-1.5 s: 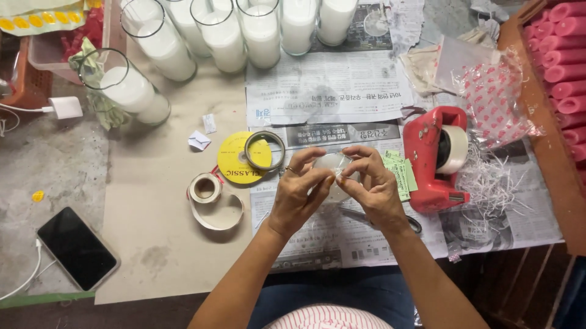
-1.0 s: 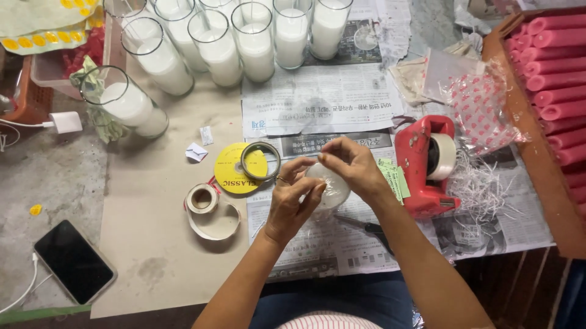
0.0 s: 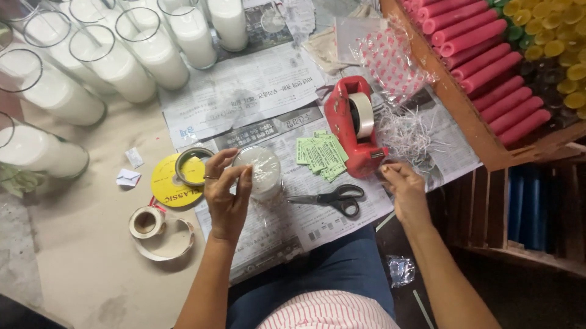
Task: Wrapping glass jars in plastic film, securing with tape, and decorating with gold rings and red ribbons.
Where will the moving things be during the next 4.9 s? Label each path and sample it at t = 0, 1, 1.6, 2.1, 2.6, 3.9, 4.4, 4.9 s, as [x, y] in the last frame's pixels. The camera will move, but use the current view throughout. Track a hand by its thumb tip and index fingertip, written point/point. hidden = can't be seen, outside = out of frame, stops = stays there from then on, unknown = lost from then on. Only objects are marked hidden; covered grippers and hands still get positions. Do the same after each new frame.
plastic-wrapped candle jar with gold rim: [259, 175] [259, 175] [261, 172] [288, 211] [253, 158] [264, 171] [265, 165] [265, 165]
left hand: [248, 168]/[251, 168] [211, 193]/[218, 164] [225, 190]/[233, 172] [265, 193]/[289, 187] [277, 175]/[242, 137] [247, 157]/[244, 165] [206, 199]/[205, 190] [372, 208]/[374, 207]
right hand: [383, 166]/[383, 167] [258, 170]/[253, 167] [231, 154]/[229, 156] [294, 204]/[284, 197] [248, 187]/[256, 127] [283, 153]/[285, 145] [432, 129]/[428, 128] [436, 150]/[436, 151]

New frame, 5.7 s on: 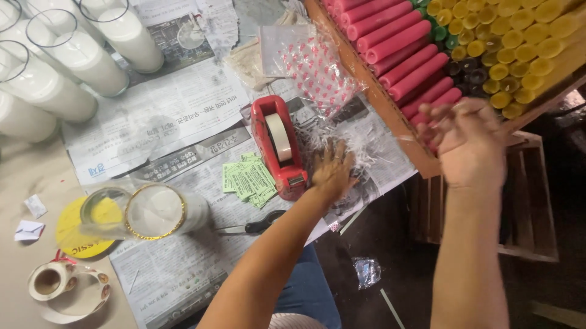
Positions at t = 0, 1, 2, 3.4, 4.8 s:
plastic-wrapped candle jar with gold rim: [163, 211] [163, 211] [158, 210] [182, 207] [180, 206]
thin white tie: [403, 138] hidden hidden [154, 167] [165, 181]
left hand: [357, 177]/[351, 149] [231, 238]/[222, 245] [161, 231]/[131, 175] [189, 201]/[182, 181] [178, 197]/[179, 201]
right hand: [449, 118]/[455, 112] [334, 227]/[321, 197] [179, 230]/[176, 174] [151, 208]/[144, 204] [168, 167]/[168, 184]

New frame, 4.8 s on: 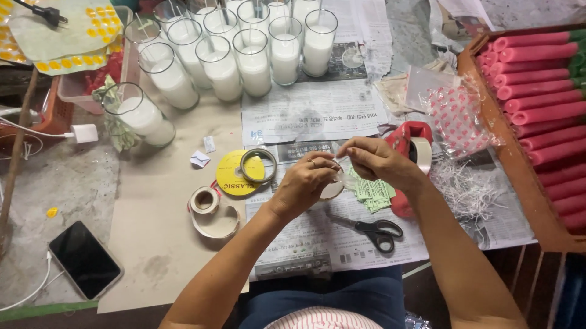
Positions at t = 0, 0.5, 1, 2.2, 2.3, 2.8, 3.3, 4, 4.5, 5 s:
plastic-wrapped candle jar with gold rim: [331, 185] [330, 184] [330, 184] [514, 267] [502, 277] [409, 194] [364, 201] [326, 206] [324, 201] [320, 197]
thin white tie: [338, 161] [356, 148] [332, 169] [440, 214] [462, 223] [411, 155] [367, 171] [328, 184] [322, 181] hidden
left hand: [338, 177]/[336, 180] [335, 177]/[330, 180] [332, 172]/[327, 179] [477, 257]/[496, 262] [468, 257]/[485, 263] [404, 169]/[409, 181] [513, 304]/[554, 299] [322, 198]/[325, 206] [321, 199]/[333, 203] [315, 197]/[324, 198]
right hand: [351, 151]/[343, 163] [359, 146]/[357, 147] [336, 165]/[333, 162] [375, 216]/[356, 222] [397, 217]/[377, 211] [387, 226]/[378, 235] [418, 191]/[405, 184] [328, 181]/[326, 181] [327, 164]/[326, 177] [361, 212]/[360, 221]

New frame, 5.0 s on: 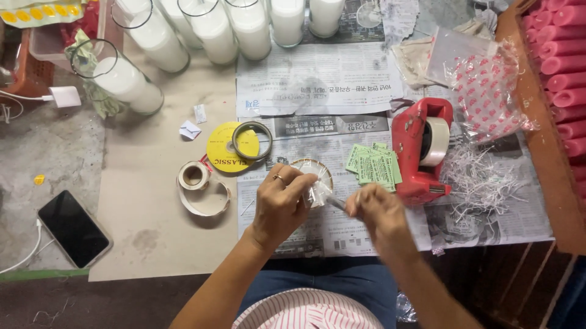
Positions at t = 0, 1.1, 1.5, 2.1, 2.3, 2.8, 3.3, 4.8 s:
thin white tie: hidden [313, 221] [307, 197] [300, 164] [299, 163] [303, 166] [301, 169] [306, 161]
left hand: [306, 182]/[316, 183] [323, 167]/[306, 168] [306, 185]/[305, 191] [302, 177]/[302, 178] [297, 179]/[300, 179] [299, 176]/[303, 178] [298, 174]/[303, 175] [283, 171]/[288, 181]
right hand: [356, 201]/[355, 210] [303, 248]/[302, 255] [285, 224]/[282, 228] [300, 154]/[308, 154] [302, 154]/[309, 153] [308, 157]/[312, 158] [306, 170]/[309, 170] [351, 137]/[347, 147]

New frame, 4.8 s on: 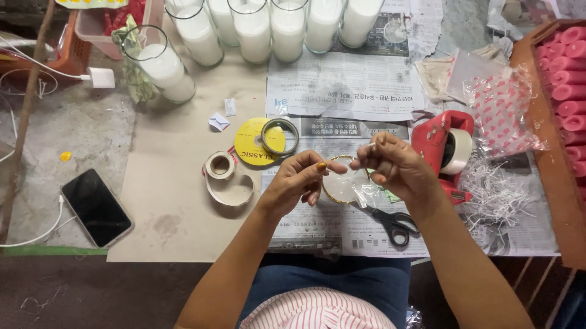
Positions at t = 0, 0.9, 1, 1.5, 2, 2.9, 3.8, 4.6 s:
black scissors: [389, 221] [389, 221] [389, 221] [383, 219] [382, 219] [354, 233] [413, 275] [382, 224]
thin white tie: [342, 158] [326, 179] [332, 181] [337, 172] [343, 163] [332, 176] [316, 244] hidden
left hand: [323, 164]/[325, 175] [335, 197]/[337, 200] [330, 184]/[329, 192] [363, 155]/[356, 160] [342, 158]/[341, 158] [330, 173]/[327, 176] [313, 262]/[323, 257] [351, 206]/[323, 162]
right hand: [384, 139]/[379, 148] [363, 134]/[357, 136] [384, 176]/[385, 173] [403, 235]/[395, 220] [403, 233]/[392, 216] [374, 256]/[341, 237] [429, 305]/[403, 273] [388, 254]/[389, 227]

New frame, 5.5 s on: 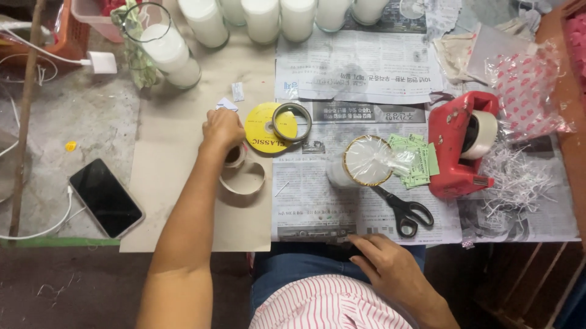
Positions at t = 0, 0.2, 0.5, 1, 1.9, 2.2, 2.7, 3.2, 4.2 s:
yellow ribbon spool: [269, 128] [265, 127] [259, 95] [240, 100] [211, 108] stops
red ribbon: [242, 110] [241, 104] [254, 58] [272, 100] [306, 179] [304, 182] [312, 167] [289, 151] [282, 106]
left hand: [235, 129]/[237, 131] [225, 98]/[228, 99] [239, 48]/[242, 46] unknown
right hand: [353, 258]/[349, 237] [361, 256]/[359, 237] [351, 254]/[349, 234] [345, 257]/[341, 238] [351, 202]/[345, 196] [374, 199]/[366, 193] [389, 189]/[383, 187] [396, 165]/[395, 164] [374, 146]/[370, 145]

